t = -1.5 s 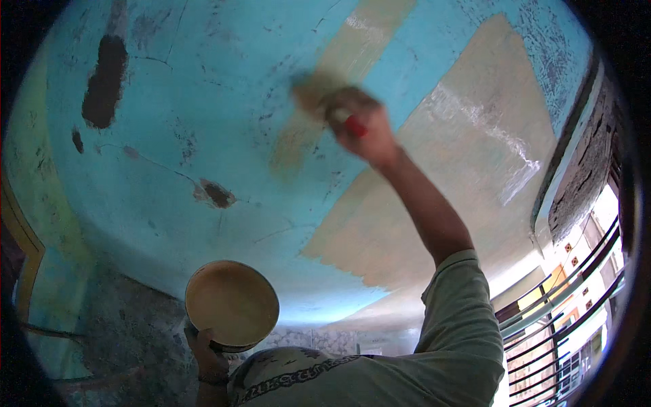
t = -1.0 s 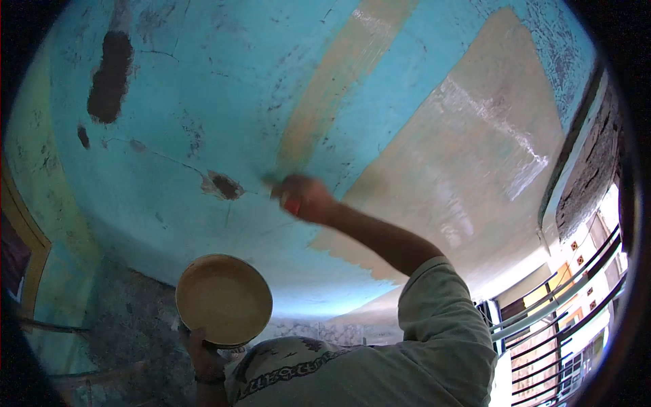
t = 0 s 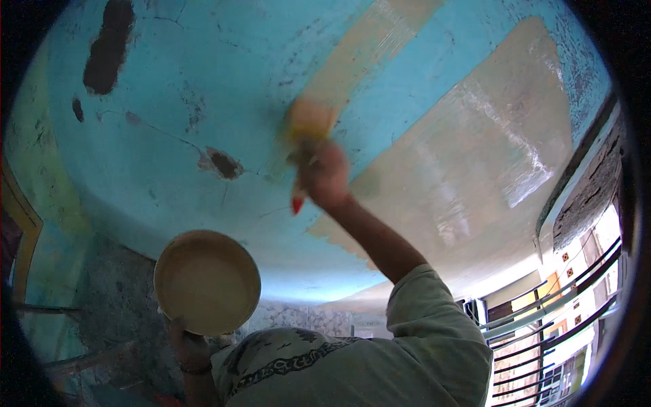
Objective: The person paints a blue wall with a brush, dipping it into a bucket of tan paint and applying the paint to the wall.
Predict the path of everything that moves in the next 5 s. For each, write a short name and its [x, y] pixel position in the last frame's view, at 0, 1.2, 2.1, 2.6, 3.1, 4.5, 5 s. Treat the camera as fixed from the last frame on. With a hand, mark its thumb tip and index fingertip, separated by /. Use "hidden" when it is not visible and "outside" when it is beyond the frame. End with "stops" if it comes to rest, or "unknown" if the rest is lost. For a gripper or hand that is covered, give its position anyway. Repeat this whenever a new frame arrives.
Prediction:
paintbrush with red-tipped handle: [306, 148] hidden [294, 176] [297, 160] [296, 168] [260, 232] [240, 247]
bucket of tan paint: [207, 283] [234, 267] [227, 273] [215, 295] [193, 308] [182, 295] [206, 274]
left hand: [179, 321]/[179, 301] [201, 290]/[200, 275] [198, 304]/[194, 282] [190, 332]/[184, 314] [171, 350]/[170, 337] [155, 339]/[158, 322] [179, 312]/[172, 292]

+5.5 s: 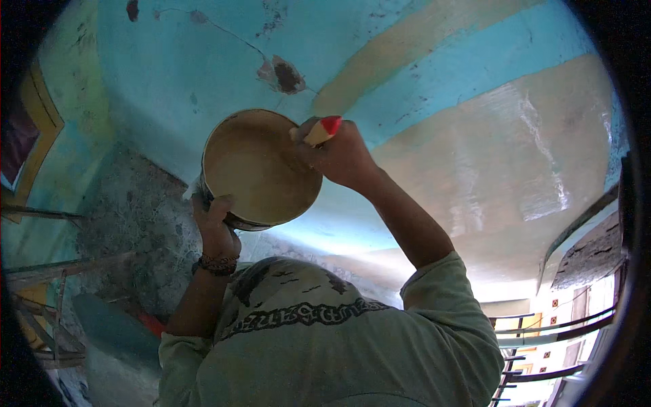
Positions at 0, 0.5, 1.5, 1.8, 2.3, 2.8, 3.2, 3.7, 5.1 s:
paintbrush with red-tipped handle: [313, 136] [316, 123] [370, 127] [317, 134] [326, 131] [299, 143] [284, 169] [313, 139] hidden
bucket of tan paint: [261, 169] [266, 166] [240, 179] [206, 195] [170, 203] [167, 199] [173, 198] [186, 189] [232, 174]
left hand: [222, 199]/[214, 179] [231, 190]/[222, 176] [202, 213]/[198, 192] [174, 239]/[175, 223] [137, 253]/[144, 234] [170, 257]/[141, 246] [132, 240]/[136, 226] [141, 232]/[147, 215] [190, 199]/[197, 183]
right hand: [298, 146]/[302, 137] [309, 130]/[311, 125] [360, 127]/[364, 121] [305, 159]/[301, 147] [313, 148]/[311, 137] [294, 158]/[290, 151] [272, 183]/[272, 178] [298, 159]/[299, 151] unknown

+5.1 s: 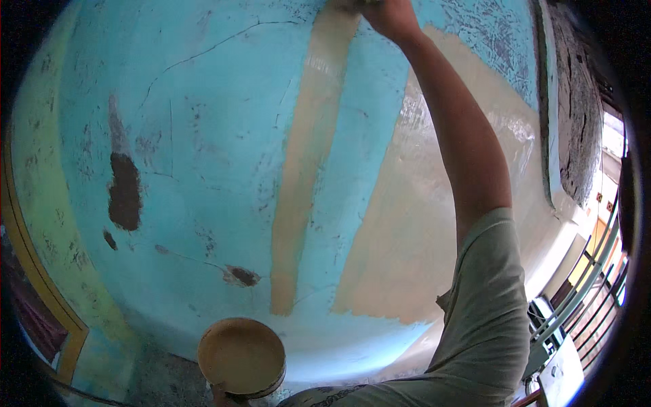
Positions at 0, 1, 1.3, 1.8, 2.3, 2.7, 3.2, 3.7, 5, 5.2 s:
paintbrush with red-tipped handle: [351, 4] [328, 300] [336, 299] [340, 285] [335, 282] [344, 293] [367, 242] [419, 10] [387, 18] [388, 2]
bucket of tan paint: [242, 357] [299, 323] [311, 318] [314, 320] [308, 323] [306, 324] [295, 321] [295, 325] [306, 335] [308, 335]
left hand: [219, 382]/[221, 370] [270, 341]/[272, 334] [285, 338]/[284, 330] [285, 337]/[280, 327] [282, 342]/[276, 334] [280, 343]/[274, 334] [264, 340]/[268, 326] [269, 344]/[271, 334] [276, 357]/[280, 346] [280, 355]/[283, 344]
right hand: [357, 7]/[354, 9] [323, 311]/[322, 302] [332, 306]/[332, 299] [337, 293]/[336, 288] [333, 294]/[331, 288] [339, 304]/[336, 299] [376, 243]/[372, 231] [421, 5]/[424, 7] [392, 18]/[397, 21] [394, 2]/[397, 3]

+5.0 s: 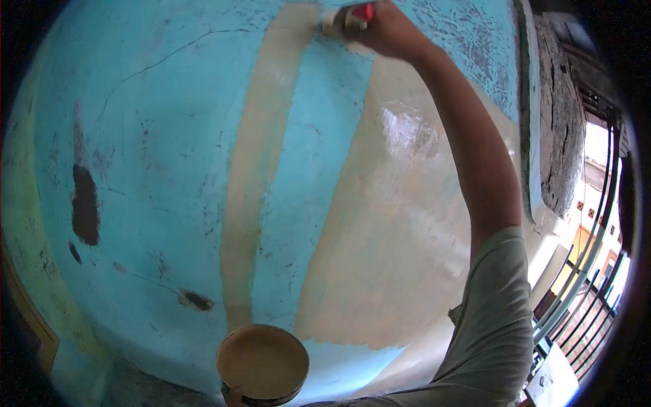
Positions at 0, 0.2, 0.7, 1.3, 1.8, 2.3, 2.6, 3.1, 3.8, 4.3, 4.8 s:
paintbrush with red-tipped handle: [344, 21] [345, 3] [328, 12] [388, 9] [380, 45] [377, 91] [368, 84] [369, 26] [348, 32] [333, 37] [319, 29]
right hand: [350, 21]/[356, 23] [353, 2]/[356, 3] [328, 4]/[336, 9] [387, 11]/[386, 7] [386, 59]/[385, 55] [380, 92]/[377, 83] [378, 109]/[366, 96] [387, 19]/[386, 22] [349, 19]/[352, 20] [339, 25]/[342, 30] [318, 46]/[314, 39]

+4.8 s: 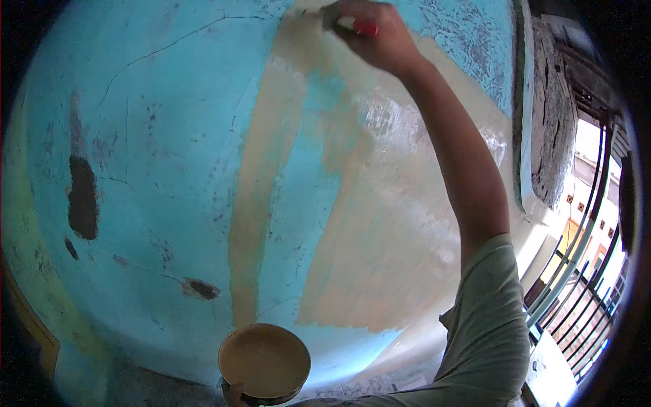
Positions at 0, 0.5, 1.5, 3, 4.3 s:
paintbrush with red-tipped handle: [336, 21] [318, 79] [340, 112] [357, 175] [350, 85]
bucket of tan paint: [264, 363] [259, 363] [251, 363] [247, 367] [258, 369]
left hand: [235, 383]/[238, 371] [228, 385]/[229, 372] [219, 386]/[221, 373] [222, 391]/[230, 381] [227, 390]/[232, 379]
right hand: [333, 38]/[330, 31] [330, 81]/[326, 76] [353, 136]/[344, 128] [369, 176]/[362, 171] [363, 92]/[361, 86]

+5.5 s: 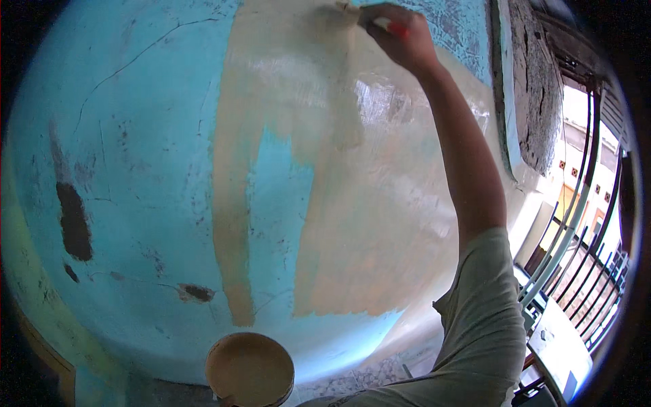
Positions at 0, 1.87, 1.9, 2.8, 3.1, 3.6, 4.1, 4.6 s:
paintbrush with red-tipped handle: [364, 16] [293, 313] [291, 311] [282, 319] [285, 320] [295, 320] [326, 199] [281, 265]
bucket of tan paint: [250, 371] [274, 347] [273, 346] [258, 349] [262, 350] [264, 350] [264, 353] [228, 379]
left hand: [227, 398]/[229, 387] [254, 369]/[244, 358] [253, 368]/[244, 358] [243, 371]/[233, 362] [247, 373]/[236, 364] [244, 375]/[237, 362] [239, 377]/[238, 365] outside/[210, 395]
right hand: [372, 31]/[368, 29] [291, 319]/[292, 313] [291, 318]/[291, 311] [280, 325]/[274, 320] [284, 326]/[279, 319] [312, 307]/[308, 302] [328, 211]/[331, 201] [293, 264]/[287, 264]

